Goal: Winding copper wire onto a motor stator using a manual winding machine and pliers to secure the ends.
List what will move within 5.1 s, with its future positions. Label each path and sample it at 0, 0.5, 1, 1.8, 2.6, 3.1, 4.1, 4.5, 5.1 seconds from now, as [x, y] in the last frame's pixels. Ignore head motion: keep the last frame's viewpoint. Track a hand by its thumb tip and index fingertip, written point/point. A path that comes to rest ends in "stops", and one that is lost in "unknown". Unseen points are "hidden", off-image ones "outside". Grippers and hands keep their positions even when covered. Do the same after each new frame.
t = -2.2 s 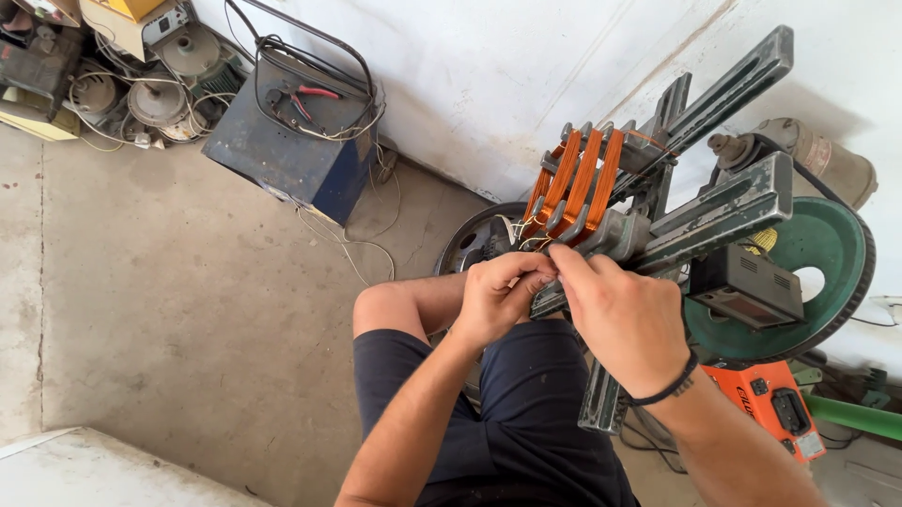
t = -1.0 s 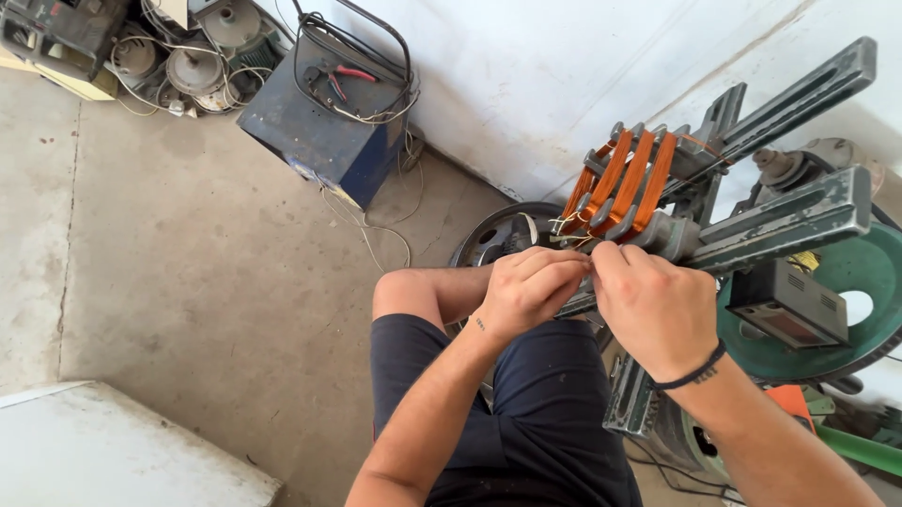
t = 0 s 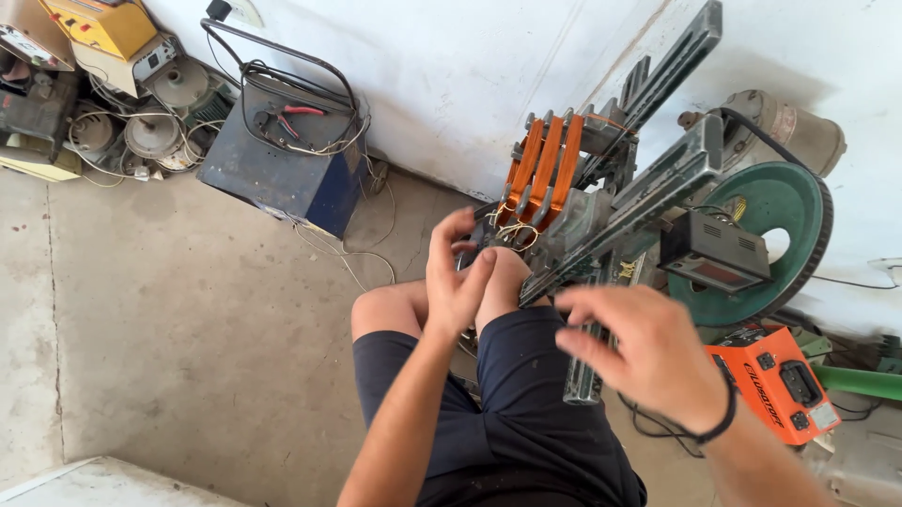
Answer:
rotating winding form with copper coils: [552, 172] [553, 171] [515, 162] [515, 180] [537, 176] [548, 171] [550, 175] stops
red and black cutting pliers: hidden hidden hidden hidden [666, 380] [593, 337] [597, 382] [549, 387] [525, 280]
bunch of yellow string ends: [516, 232] [519, 229] [506, 222] [505, 260] [506, 242] [512, 243] [519, 249] stops
left hand: [487, 250]/[472, 219] [500, 226]/[497, 226] [511, 267]/[472, 211] [501, 278]/[504, 269] [514, 251]/[504, 236] [526, 250]/[526, 251] [513, 256]/[521, 286] stops
right hand: [560, 336]/[558, 309] [593, 411]/[573, 356] [670, 338]/[657, 330] [705, 238]/[702, 245] [668, 380]/[644, 363] [575, 331]/[573, 338] [577, 377]/[561, 350] [536, 424]/[530, 404] [492, 306]/[500, 315]

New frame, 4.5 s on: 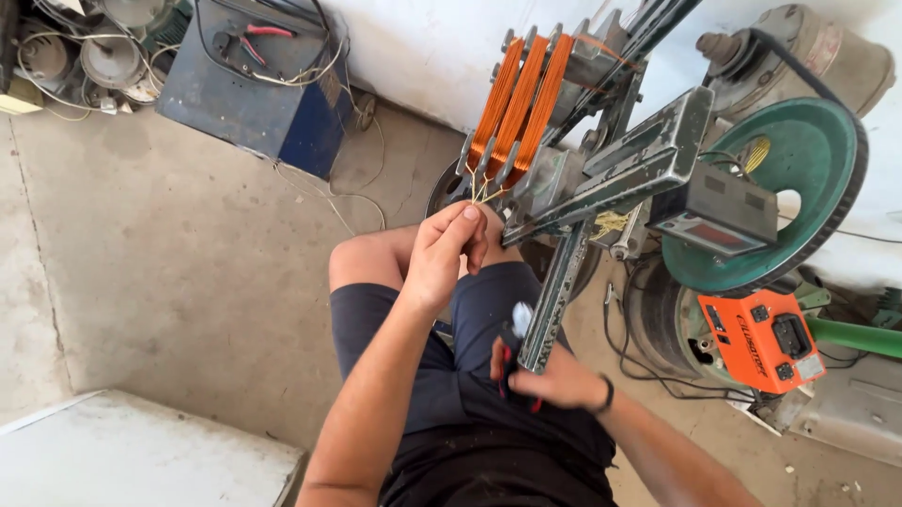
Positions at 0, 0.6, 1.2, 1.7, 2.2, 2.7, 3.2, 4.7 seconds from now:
rotating winding form with copper coils: [526, 110] [522, 112] [524, 109] [521, 108] [525, 109] [530, 109] [531, 107] [497, 102]
red and black cutting pliers: [516, 345] [497, 230] [490, 223] [487, 221] [476, 213] [469, 216] [472, 212] [520, 435]
bunch of yellow string ends: [481, 194] [481, 198] [477, 197] [473, 195] [465, 193] [457, 192] [454, 191] [638, 300]
left hand: [473, 208]/[480, 240] [475, 208]/[479, 242] [475, 206]/[478, 239] [472, 207]/[476, 238] [458, 204]/[464, 236] [450, 199]/[453, 235] [446, 196]/[451, 231] [617, 309]/[609, 313]
right hand: [499, 383]/[494, 362] [460, 258]/[467, 269] [464, 240]/[465, 259] [454, 234]/[459, 254] [441, 239]/[455, 253] [449, 239]/[454, 249] [454, 246]/[454, 249] [514, 463]/[500, 455]

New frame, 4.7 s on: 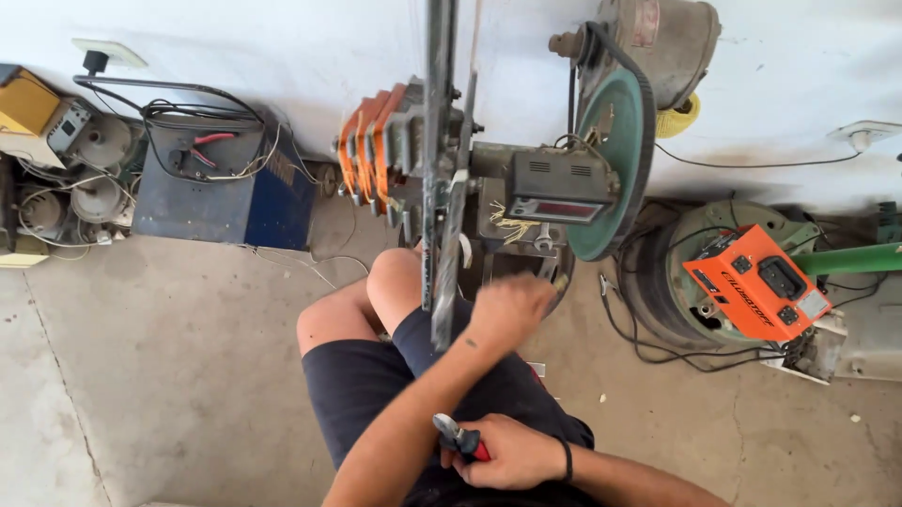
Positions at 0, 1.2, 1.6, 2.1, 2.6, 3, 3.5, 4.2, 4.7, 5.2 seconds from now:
rotating winding form with copper coils: [378, 148] [387, 128] stops
red and black cutting pliers: [464, 439] [434, 438] [435, 424] [437, 419] [437, 424] [436, 415] [442, 408] [441, 410] [435, 406] [427, 402]
bunch of yellow string ends: hidden hidden hidden [353, 213] [364, 205] [367, 207] [370, 209] [373, 214] [371, 215] [362, 211]
left hand: [544, 297]/[539, 302] [456, 281]/[448, 284] [374, 220]/[357, 188] [343, 241]/[336, 226] [370, 226]/[380, 226] [375, 234]/[320, 165] [395, 218]/[344, 182] [373, 239]/[393, 216] [343, 208]/[399, 237] [372, 214]/[372, 243]
right hand: [461, 467]/[447, 463] [435, 465]/[426, 462] [436, 452]/[428, 451] [437, 451]/[431, 447] [437, 454]/[432, 453] [437, 443]/[431, 444] [443, 435]/[436, 439] [441, 439]/[435, 445] [433, 434]/[428, 440] [426, 431]/[421, 434]

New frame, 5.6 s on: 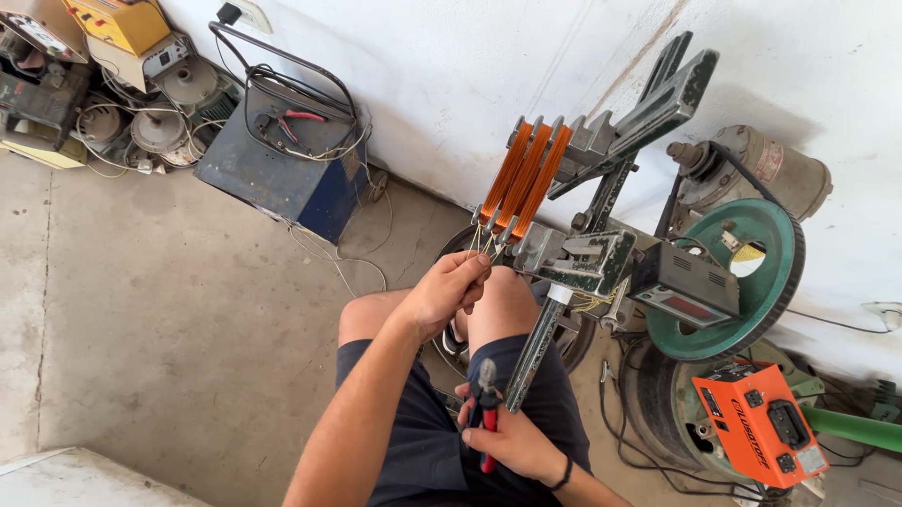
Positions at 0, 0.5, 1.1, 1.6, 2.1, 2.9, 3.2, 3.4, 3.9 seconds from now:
red and black cutting pliers: [488, 399] [463, 327] [506, 277] [500, 273] [496, 268] [495, 268] [494, 269] [489, 272] [485, 260]
left hand: [488, 257]/[476, 282] [483, 259]/[480, 283] [483, 258]/[476, 285] [479, 256]/[474, 281] [478, 255]/[470, 283] [475, 256]/[470, 287] [477, 256]/[470, 287] [473, 254]/[467, 282] [466, 257]/[463, 283]
right hand: [466, 433]/[456, 396] [453, 348]/[451, 332] [487, 297]/[489, 307] [481, 287]/[487, 303] [472, 280]/[477, 288] [475, 271]/[476, 287] [473, 272]/[469, 288] [469, 275]/[466, 290] [453, 257]/[450, 260]

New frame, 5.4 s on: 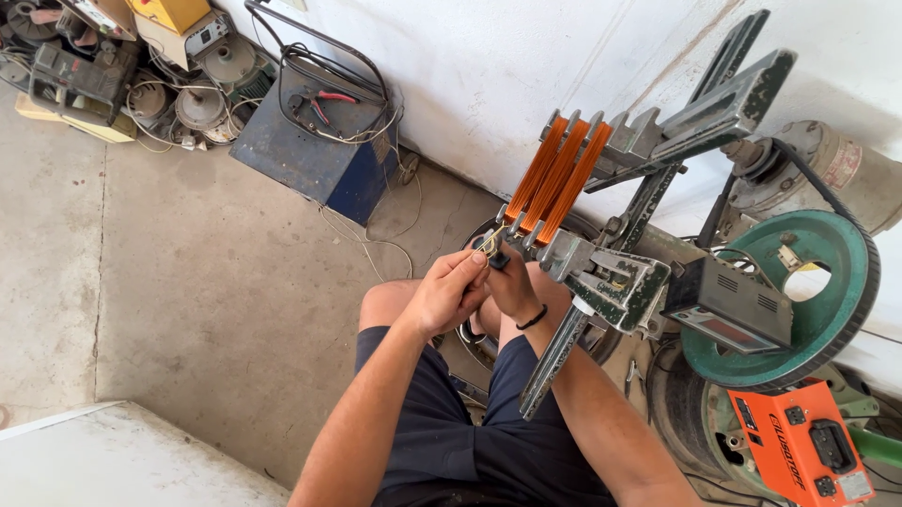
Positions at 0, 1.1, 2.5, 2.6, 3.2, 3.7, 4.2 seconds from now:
rotating winding form with copper coils: [560, 179] [559, 179] [626, 236] [596, 234] [531, 197] [545, 202] [574, 226]
red and black cutting pliers: [498, 258] [433, 356] [708, 422] [721, 380] [727, 292] hidden hidden
bunch of yellow string ends: [490, 244] [409, 294] hidden hidden hidden hidden hidden
left hand: [481, 251]/[481, 281] [404, 302]/[409, 331] [637, 367]/[650, 362] [589, 347]/[595, 327] [510, 296]/[523, 285] [533, 289]/[539, 278] [565, 353]/[563, 350]
right hand: [472, 261]/[472, 262] [423, 383]/[430, 390] [683, 424]/[679, 409] [703, 382]/[712, 364] [735, 279]/[752, 274] [605, 406]/[605, 394] [574, 318]/[584, 300]

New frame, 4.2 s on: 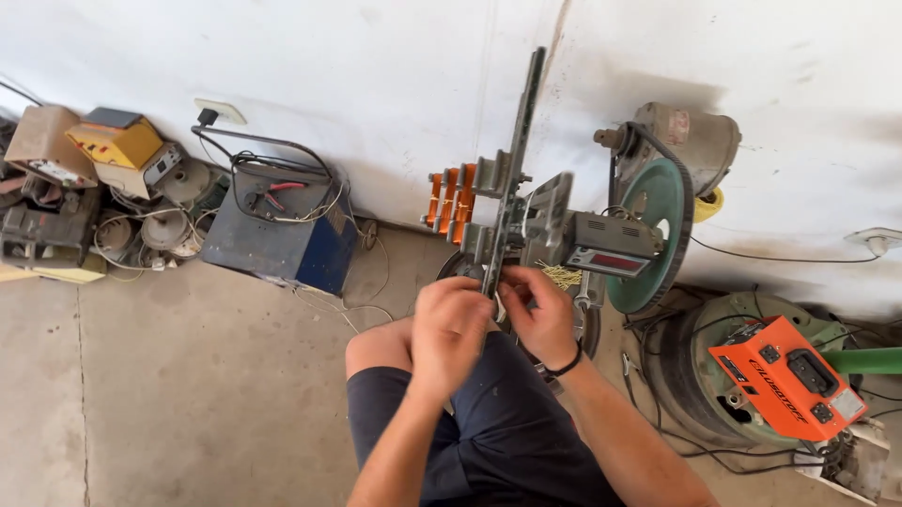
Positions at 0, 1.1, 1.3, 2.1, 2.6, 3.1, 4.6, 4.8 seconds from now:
copper wire end: hidden [450, 357] [434, 286] [444, 334] [460, 310] [457, 320] [472, 352] [474, 357]
left hand: [490, 306]/[489, 305] [456, 298]/[469, 295] [430, 306]/[452, 298] [429, 347]/[443, 355] [453, 265]/[451, 258] [450, 273]/[452, 272] [448, 335]/[469, 329] [444, 341]/[454, 347]
right hand: [502, 287]/[504, 269] [452, 392]/[452, 395] [468, 378]/[465, 385] [450, 278]/[432, 270] [473, 326]/[456, 320] [458, 341]/[442, 345] [488, 370]/[481, 384] [501, 367]/[488, 384]

